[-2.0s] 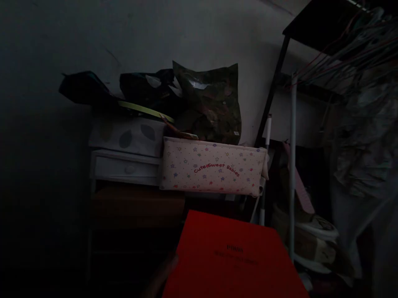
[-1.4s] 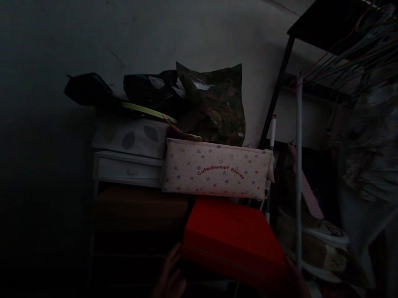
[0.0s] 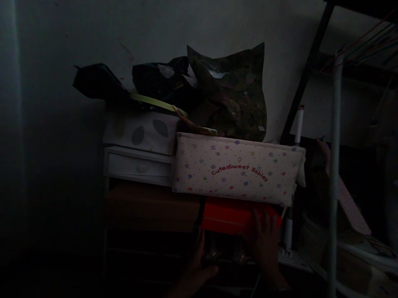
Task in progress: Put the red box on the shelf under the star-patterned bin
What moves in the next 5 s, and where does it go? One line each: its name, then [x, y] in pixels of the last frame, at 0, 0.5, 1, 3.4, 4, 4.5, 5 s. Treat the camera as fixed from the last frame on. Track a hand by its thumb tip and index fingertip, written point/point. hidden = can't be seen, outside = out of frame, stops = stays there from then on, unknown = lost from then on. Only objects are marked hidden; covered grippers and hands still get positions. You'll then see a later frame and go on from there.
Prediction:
left hand: [213, 270]/[202, 232] [197, 294]/[196, 261] [185, 268]/[181, 250] [159, 258]/[164, 241] [157, 248]/[160, 235] [173, 240]/[165, 231] [179, 237]/[174, 230]
right hand: [242, 229]/[256, 211] [237, 235]/[246, 220] unknown

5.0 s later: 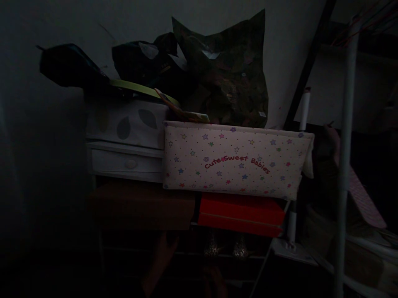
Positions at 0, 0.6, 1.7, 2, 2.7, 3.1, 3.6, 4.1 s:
sparkly silver shoe: [212, 247] [212, 247] [214, 242] [211, 237] [205, 236] stops
left hand: [176, 234]/[172, 226] [176, 238]/[169, 228] [218, 267]/[206, 239] [214, 265]/[204, 240] [204, 262]/[199, 239] [201, 263]/[201, 241] [204, 269]/[205, 247] [220, 284]/[217, 262]

